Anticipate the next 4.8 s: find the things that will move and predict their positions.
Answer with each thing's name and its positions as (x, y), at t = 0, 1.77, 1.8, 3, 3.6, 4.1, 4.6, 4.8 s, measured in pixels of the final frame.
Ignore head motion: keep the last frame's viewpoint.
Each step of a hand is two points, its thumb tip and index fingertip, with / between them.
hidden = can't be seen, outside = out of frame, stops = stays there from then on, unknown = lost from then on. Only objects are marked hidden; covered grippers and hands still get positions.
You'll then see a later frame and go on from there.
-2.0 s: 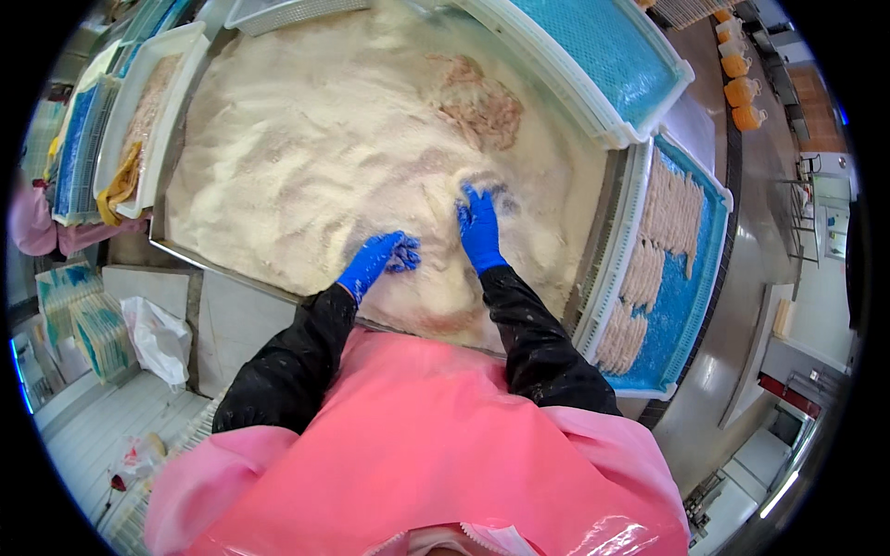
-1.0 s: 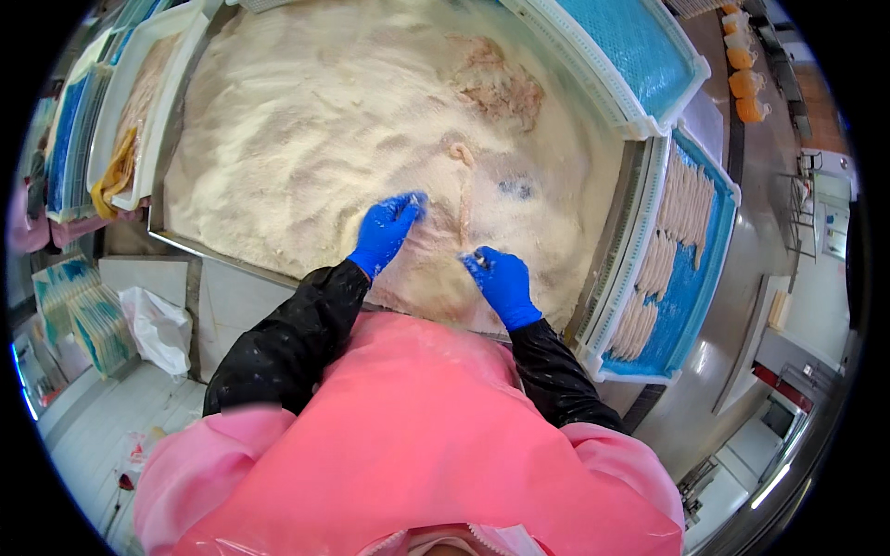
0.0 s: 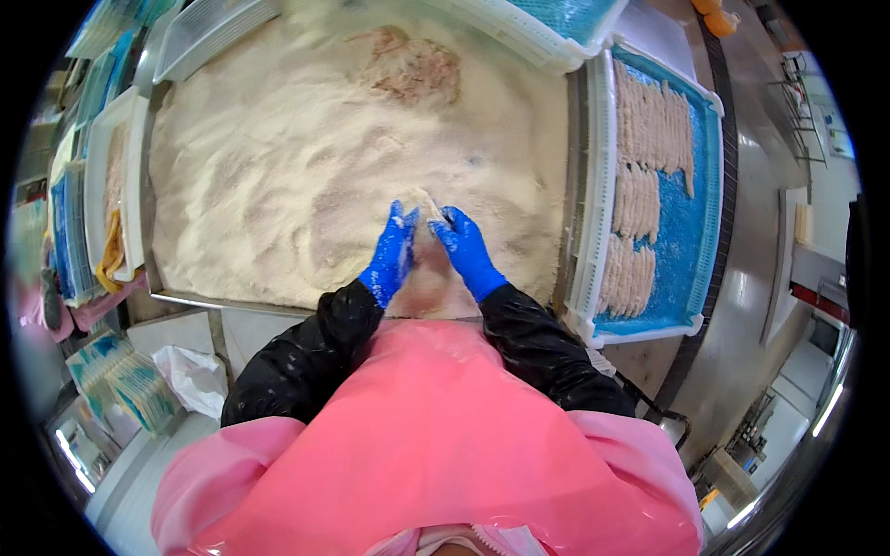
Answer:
long raw meat strip: (432, 207) (682, 142) (686, 141) hidden hidden hidden hidden hidden
short floured meat strip: hidden hidden hidden (392, 153) (396, 198) (347, 213) (286, 196) (281, 191)
long floured meat strip: hidden hidden hidden hidden hidden (378, 88) (395, 125) (400, 160)
left hand: (395, 205)/(430, 210) (384, 198)/(414, 214) (387, 198)/(417, 214) (374, 226)/(394, 230) (376, 182)/(388, 164) (356, 210)/(371, 197) (294, 195)/(296, 179) (287, 189)/(288, 174)
right hand: (440, 221)/(439, 218) (682, 187)/(689, 183) (684, 181)/(691, 176) (404, 146)/(407, 148) (406, 203)/(408, 178) (371, 111)/(365, 95) (399, 172)/(388, 161) (410, 216)/(396, 205)

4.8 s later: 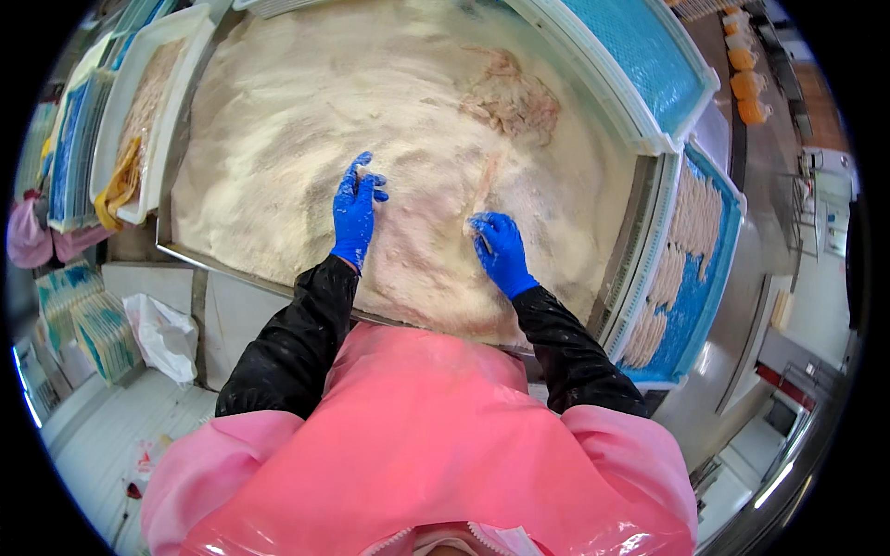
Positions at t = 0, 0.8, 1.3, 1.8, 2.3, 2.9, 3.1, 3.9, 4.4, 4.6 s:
long floured meat strip: (488, 183) (471, 255) (486, 251) (475, 243) (604, 293) (703, 248) (700, 250) (709, 261) stops
left hand: (369, 175)/(371, 158) (445, 192)/(466, 193) (457, 218)/(470, 215) (470, 207)/(508, 220) (444, 205)/(460, 225) (432, 198)/(447, 223) (429, 197)/(443, 223) (440, 205)/(452, 224) (437, 239)/(450, 241) (445, 236)/(457, 241)
right hand: (480, 238)/(472, 225) (514, 220)/(526, 205) (501, 241)/(505, 226) (479, 236)/(489, 215) (634, 292)/(616, 290) (714, 239)/(714, 240) (719, 217)/(716, 217) (710, 249)/(714, 242) (479, 174)/(483, 157) (483, 113)/(486, 105)

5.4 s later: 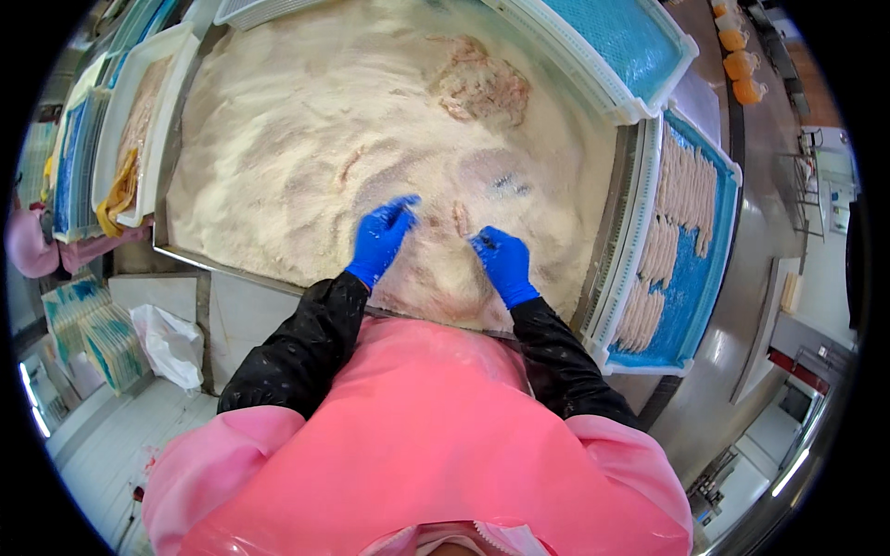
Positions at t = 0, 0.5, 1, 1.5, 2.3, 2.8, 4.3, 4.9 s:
short floured meat strip: (349, 165) (358, 151) (403, 195) (426, 207) (582, 239) (653, 259) hidden hidden
small raw meat piece: (462, 218) (465, 219) (436, 217) (430, 234) (569, 261) (636, 277) hidden hidden
left hand: (404, 209)/(410, 198) (357, 148)/(359, 134) (381, 178)/(412, 158) (431, 191)/(425, 155) (533, 214)/(537, 187) (659, 232)/(647, 201) (436, 282)/(463, 250) (467, 68)/(485, 44)
right hand: (477, 239)/(482, 238) (465, 226)/(472, 206) (432, 233)/(444, 209) (434, 238)/(437, 228) (564, 227)/(556, 184) (673, 260)/(660, 224) (462, 276)/(448, 251) (488, 261)/(491, 229)

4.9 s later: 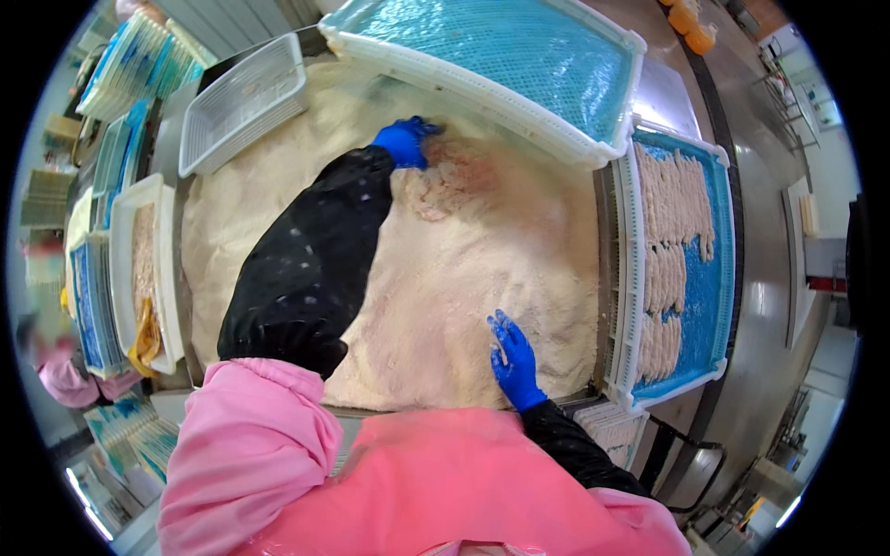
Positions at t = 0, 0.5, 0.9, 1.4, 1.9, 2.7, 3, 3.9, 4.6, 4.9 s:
small bunch of raw meat strips: (431, 147) (366, 270) stops
floured meat strip: hidden hidden hidden (421, 268) (414, 300) (411, 293) (419, 315) (414, 337) (464, 345) (500, 334)
left hand: (427, 159)/(437, 127) (372, 290)/(343, 245) (416, 339)/(411, 319) (415, 333)/(414, 318) (389, 336)/(386, 320) (393, 278)/(400, 266) (400, 293)/(428, 282) (383, 323)/(400, 300) (444, 322)/(440, 283) (477, 310)/(494, 275)
right hand: (498, 347)/(492, 319) (485, 297)/(485, 268) (418, 246)/(407, 228) (433, 277)/(432, 266) (445, 327)/(446, 312) (423, 293)/(422, 276) (445, 291)/(443, 274) (462, 334)/(459, 318) (482, 351)/(477, 341) (536, 344)/(547, 314)

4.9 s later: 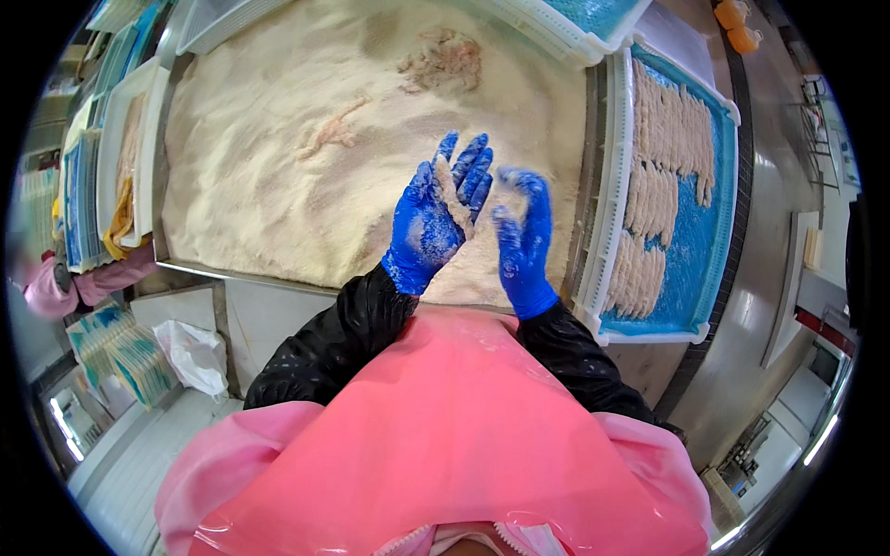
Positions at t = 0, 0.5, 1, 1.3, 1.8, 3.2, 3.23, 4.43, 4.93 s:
floured meat strip: (452, 196) (559, 238) (640, 277) (670, 286) hidden hidden hidden hidden hidden
floured meat strip: hidden hidden hidden hidden hidden (409, 175) (399, 180) (334, 186) (337, 193)
thin raw meat strip: hidden hidden hidden hidden hidden hidden hidden (454, 120) (447, 168)
left hand: (427, 161)/(455, 133) (518, 195)/(526, 170) (600, 217)/(593, 188) (557, 216)/(539, 171) (416, 249)/(432, 214) (397, 166)/(412, 155) (394, 162)/(420, 156) (340, 190)/(342, 175) (330, 176)/(343, 168)
right hand: (489, 208)/(505, 176) (562, 213)/(549, 161) (667, 266)/(650, 232) (682, 282)/(673, 258) (554, 213)/(549, 187) (421, 188)/(423, 163) (404, 192)/(406, 163) (477, 145)/(485, 141) (470, 221)/(457, 214)

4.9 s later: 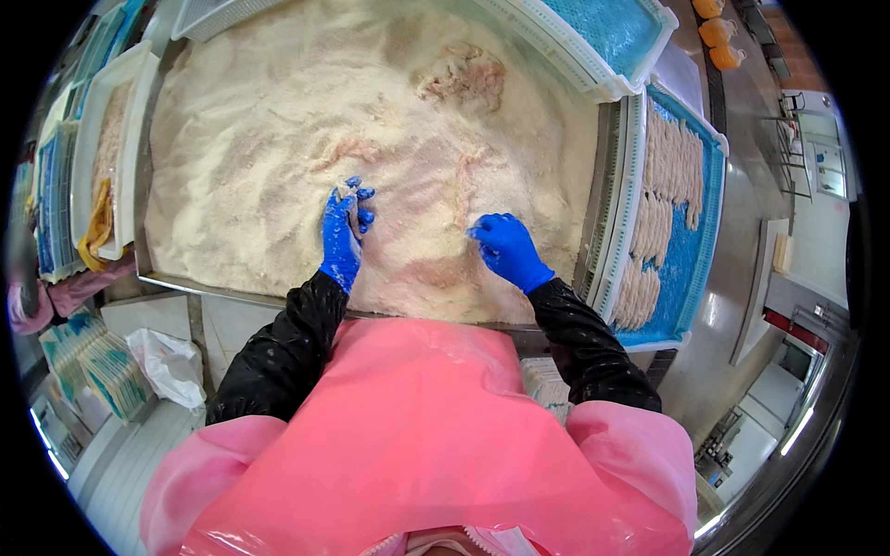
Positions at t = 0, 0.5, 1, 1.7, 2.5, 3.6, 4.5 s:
floured meat strip: (350, 208) (353, 213) (352, 210) (388, 215) (481, 232) hidden (671, 237)
thin raw meat strip: (463, 188) (463, 189) (469, 209) stops
left hand: (345, 191)/(356, 182) (347, 188)/(360, 179) (347, 190)/(359, 179) (371, 194)/(392, 173) (472, 201)/(478, 171) (599, 249)/(592, 217) (597, 234)/(580, 190)
right hand: (485, 242)/(473, 235) (481, 215)/(480, 203) (498, 226)/(509, 227) (443, 208)/(450, 196) (491, 262)/(494, 242) (628, 276)/(624, 232) (686, 234)/(678, 211)

